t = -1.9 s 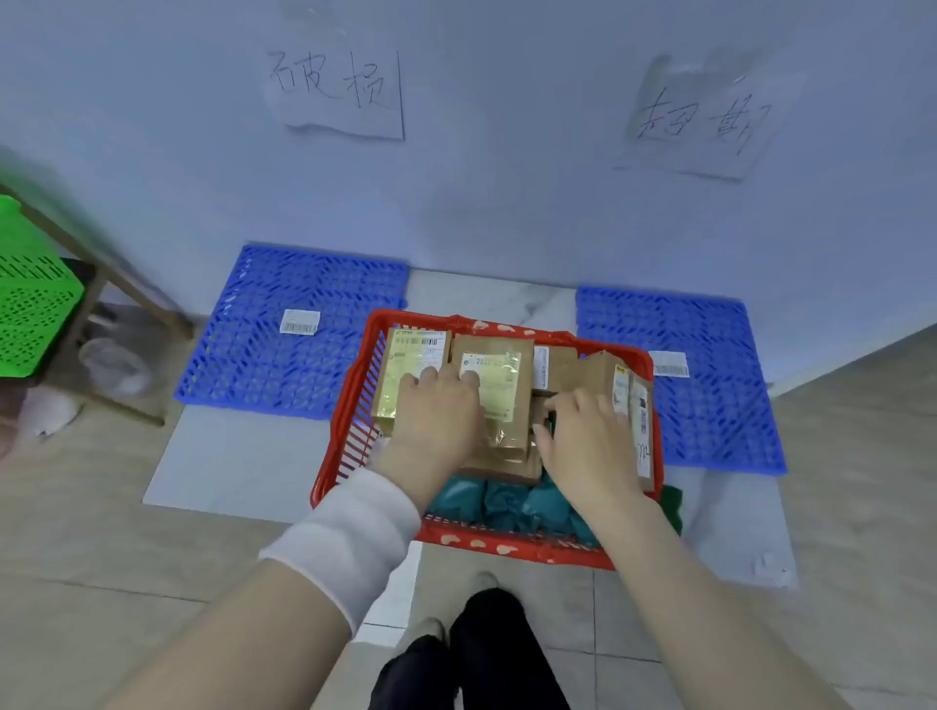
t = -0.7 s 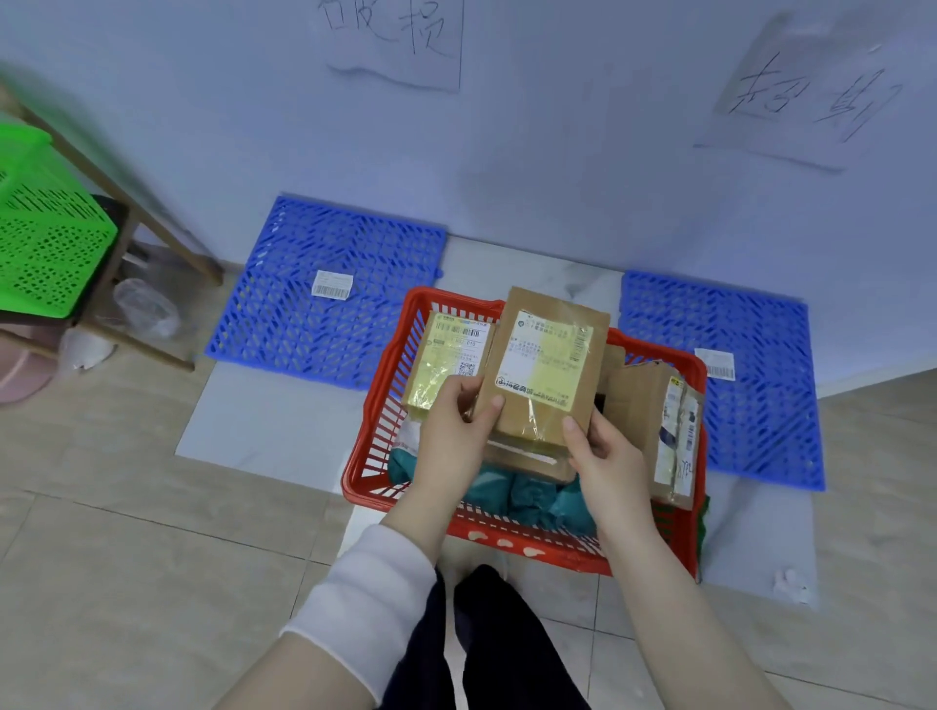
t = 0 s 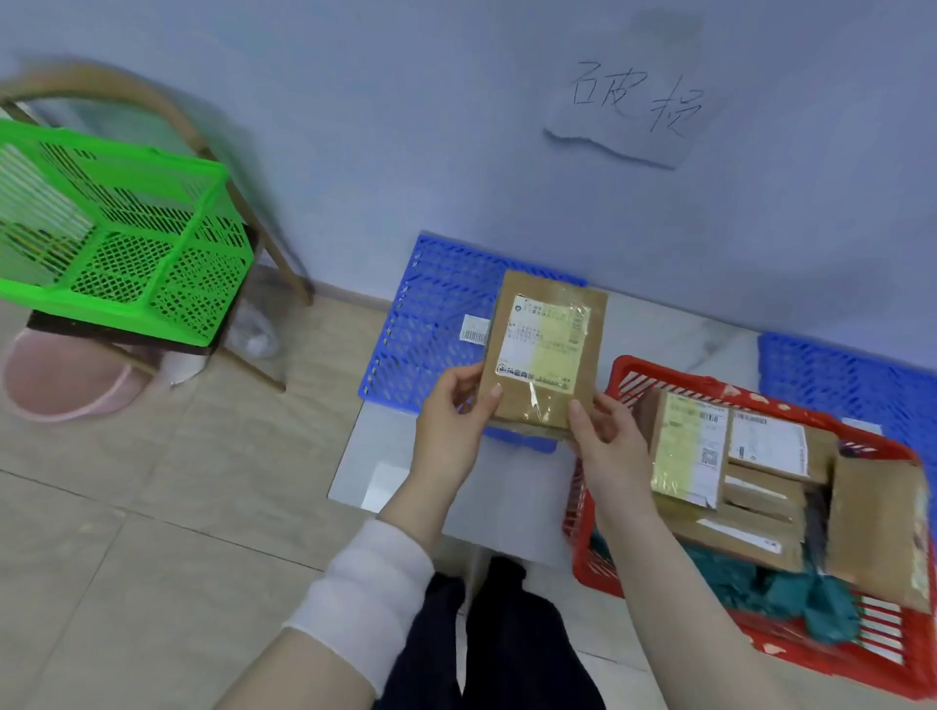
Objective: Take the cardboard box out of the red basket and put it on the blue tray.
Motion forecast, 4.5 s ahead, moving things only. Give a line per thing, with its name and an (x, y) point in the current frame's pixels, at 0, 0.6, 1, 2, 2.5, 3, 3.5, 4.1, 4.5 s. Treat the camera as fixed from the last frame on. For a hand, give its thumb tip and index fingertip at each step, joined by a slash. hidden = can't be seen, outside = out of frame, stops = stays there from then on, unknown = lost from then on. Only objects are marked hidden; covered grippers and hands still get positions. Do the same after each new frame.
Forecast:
cardboard box with square yellow-white label: (543, 351) (467, 271) (445, 246) stops
small cardboard box with QR-code label: (688, 449) (688, 449) (688, 449) (688, 449) (688, 449) (688, 449) (688, 449) (675, 449) (723, 426)
left hand: (499, 385)/(494, 368) (435, 290)/(436, 280) (421, 259)/(422, 251) (443, 287)/(449, 264) (596, 395)/(589, 389) (703, 516)/(723, 482) (728, 504)/(735, 473) (662, 468)/(645, 454) (699, 453)/(684, 428)
right hand: (568, 401)/(579, 383) (483, 303)/(490, 295) (457, 266)/(464, 261) (477, 289)/(497, 265) (619, 438)/(645, 403) (740, 546)/(773, 513) (780, 502)/(788, 466) (703, 494)/(704, 474) (758, 468)/(742, 443)

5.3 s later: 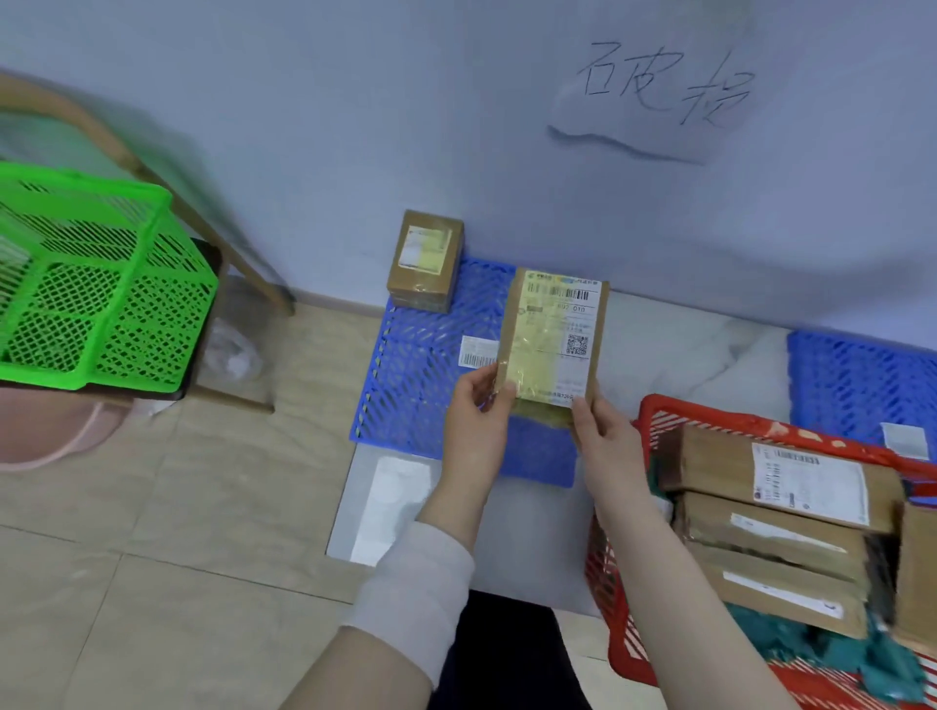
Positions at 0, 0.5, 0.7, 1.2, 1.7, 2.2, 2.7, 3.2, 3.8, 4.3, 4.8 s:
small cardboard box with QR-code label: (553, 341) (495, 299) (486, 291) (489, 270) stops
cardboard box marked 8732: (918, 578) (918, 578) (918, 578) (918, 578) (918, 578) (918, 578) (918, 578) (918, 578) outside (933, 566) (929, 539)
left hand: (510, 380)/(502, 365) (471, 322)/(468, 317) (465, 314)/(462, 314) (467, 292)/(466, 308) (475, 304)/(469, 316) (559, 416)/(547, 381) (782, 562)/(790, 524) outside outside outside/(905, 587) outside/(899, 583)
right hand: (571, 394)/(570, 376) (509, 327)/(512, 315) (502, 315)/(504, 303) (504, 294)/(503, 287) (503, 307)/(522, 303) (592, 422)/(610, 383) (842, 568)/(857, 523) outside outside outside outside

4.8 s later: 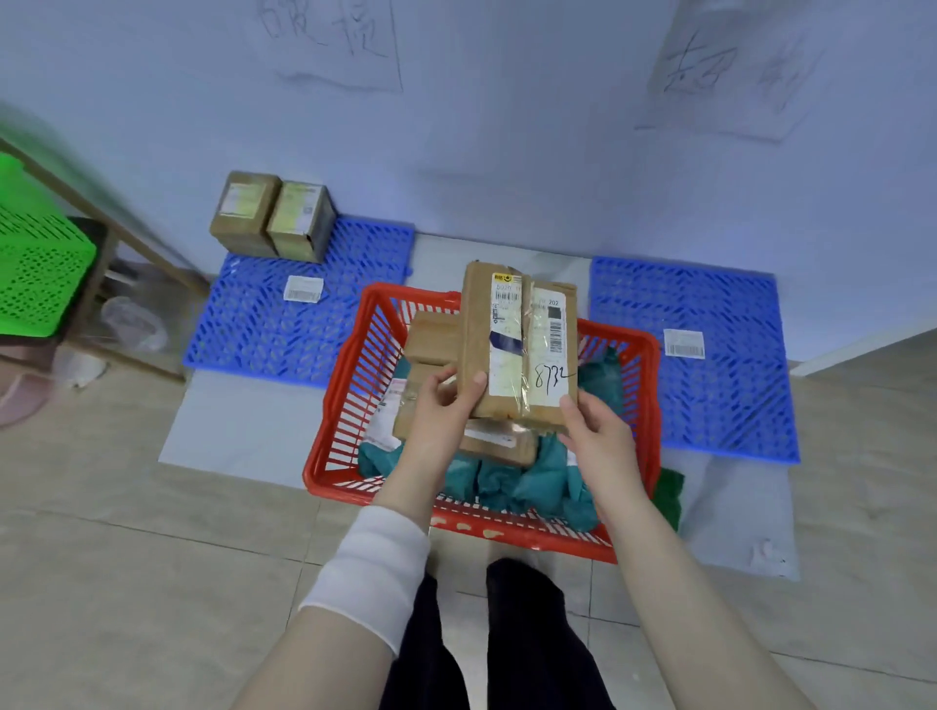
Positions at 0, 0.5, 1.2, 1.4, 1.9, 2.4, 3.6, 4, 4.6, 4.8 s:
cardboard box marked 8732: (518, 345) (360, 278) (339, 237) (355, 253) (362, 241) (357, 230) stops
left hand: (484, 374)/(464, 367) (293, 303)/(295, 298) (287, 235)/(290, 241) (311, 254)/(314, 258) (326, 251)/(321, 260) (324, 246)/(324, 258) (464, 395)/(465, 373) (511, 404)/(506, 380) (505, 444)/(467, 441) (486, 428)/(468, 451)
right hand: (558, 394)/(552, 384) (364, 305)/(378, 297) (340, 250)/(347, 247) (357, 267)/(367, 263) (366, 258)/(377, 256) (359, 246)/(381, 252) (497, 414)/(525, 379) (540, 397)/(556, 368) (543, 410)/(558, 404) (528, 398)/(545, 406)

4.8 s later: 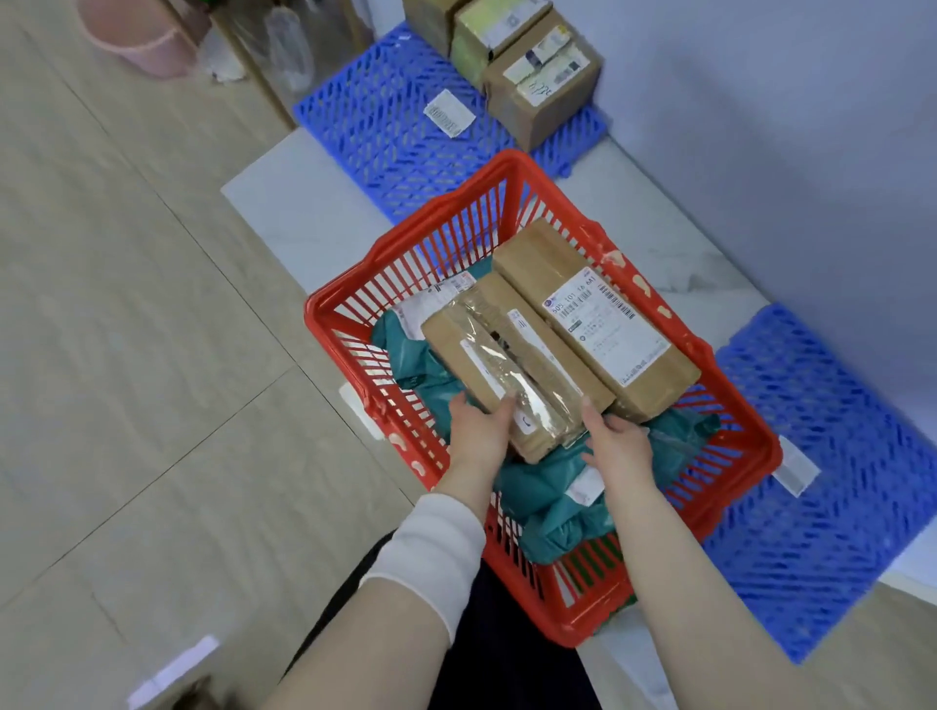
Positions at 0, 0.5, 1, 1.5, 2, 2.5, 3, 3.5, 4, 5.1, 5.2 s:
flat cardboard box with taped seam: (517, 365) (519, 366) (485, 337) (307, 254) (258, 60) outside (340, 48) (385, 77) (373, 48) stops
left hand: (513, 391)/(479, 395) (514, 381)/(504, 400) (469, 367)/(461, 374) (144, 147)/(188, 150) (124, 46)/(156, 73) outside/(170, 10) (277, 28)/(276, 33) (329, 68)/(328, 58) (325, 41)/(324, 28) (475, 297)/(513, 265) (500, 306)/(537, 275)
right hand: (581, 396)/(591, 414) (581, 392)/(594, 411) (556, 384)/(558, 375) (382, 219)/(397, 215) (278, 69)/(371, 102) (203, 16)/(268, 35) (318, 64)/(354, 79) (359, 94)/(387, 101) (351, 72)/(391, 90) (494, 306)/(556, 307) (515, 330)/(575, 336)

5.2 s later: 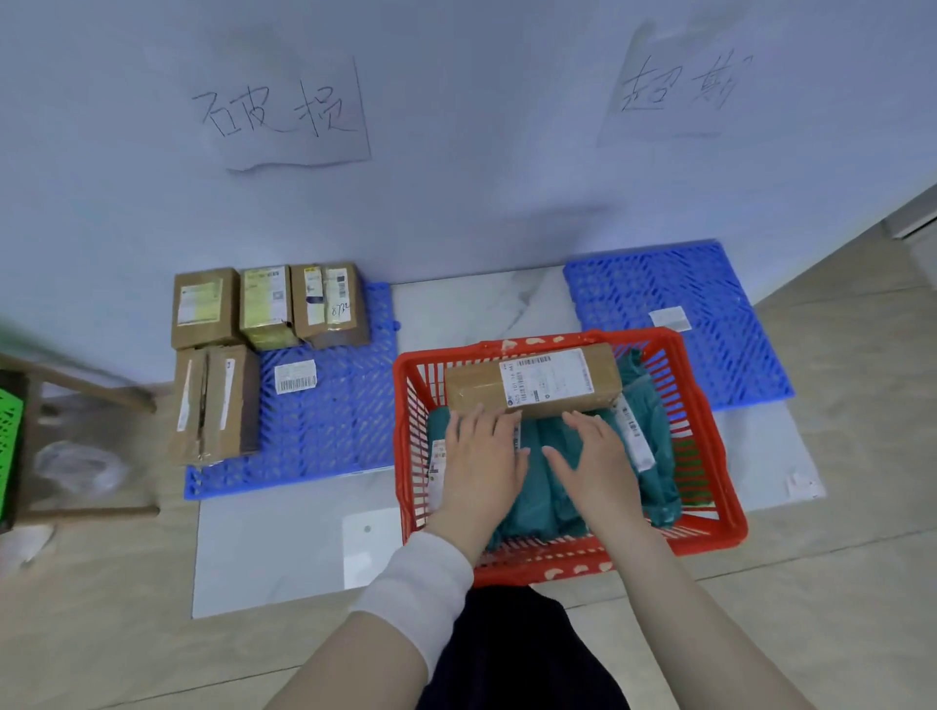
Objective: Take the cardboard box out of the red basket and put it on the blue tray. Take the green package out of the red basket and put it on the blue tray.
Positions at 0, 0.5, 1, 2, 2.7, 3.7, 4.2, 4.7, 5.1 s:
long cardboard box with white label: (533, 381) (533, 381) (514, 393) (522, 399) (300, 414) (281, 414) (289, 405) (272, 399) (272, 399)
left hand: (524, 441)/(515, 406) (564, 416)/(541, 398) (576, 384)/(557, 406) (590, 436)/(527, 453) (284, 483)/(282, 477) (256, 467)/(255, 466) (260, 462)/(255, 458) (253, 454)/(250, 432) (445, 458)/(444, 430)
right hand: (545, 441)/(565, 407) (622, 384)/(634, 367) (595, 372)/(597, 373) (611, 421)/(580, 425) (331, 475)/(331, 468) (277, 453)/(297, 455) (288, 452)/(308, 447) (286, 465)/(309, 441) (471, 474)/(484, 444)

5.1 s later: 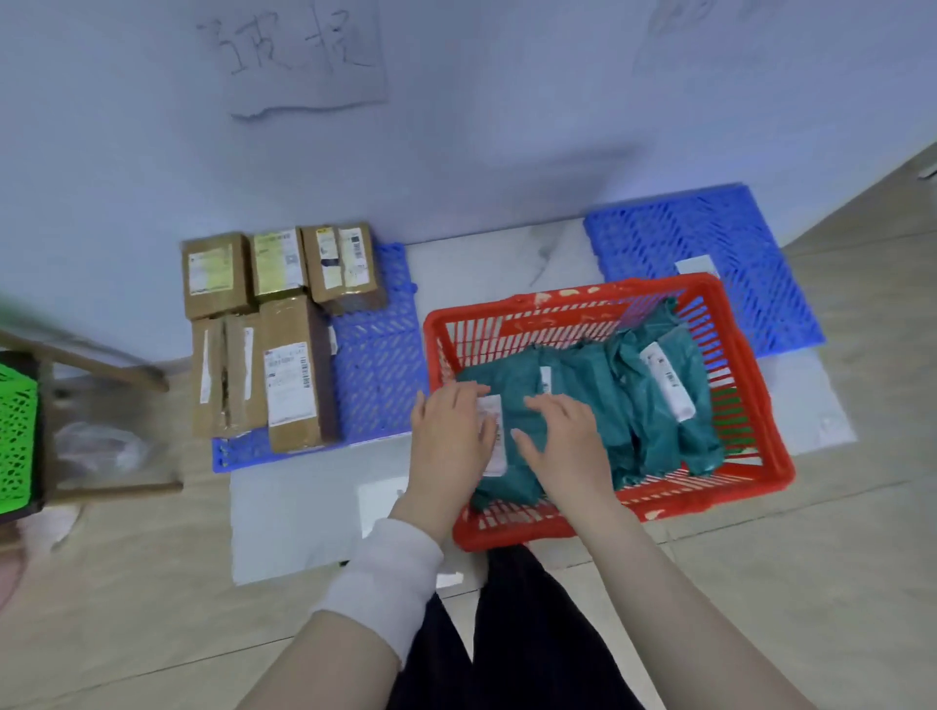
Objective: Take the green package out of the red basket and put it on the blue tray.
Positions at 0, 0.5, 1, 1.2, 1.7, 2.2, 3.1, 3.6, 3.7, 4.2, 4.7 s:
green plastic package with white label: (493, 432) (493, 432) (493, 432) (493, 432) (492, 417) (514, 423) (810, 324) (832, 277) (822, 270) (756, 229) (730, 224)
left hand: (488, 414)/(483, 386) (557, 407)/(544, 384) (526, 418)/(507, 405) (504, 418)/(485, 406) (494, 414)/(475, 399) (497, 417)/(477, 403) (807, 301)/(747, 312) (831, 272)/(803, 282) (823, 263)/(796, 274) (760, 233)/(736, 243) (730, 232)/(699, 235)
right hand: (516, 428)/(526, 399) (581, 412)/(593, 388) (550, 423)/(556, 412) (521, 430)/(532, 425) (489, 425)/(511, 417) (516, 416)/(526, 420) (868, 305)/(851, 303) (876, 269)/(862, 269) (865, 267)/(858, 268) (781, 225)/(777, 229) (752, 220)/(748, 232)

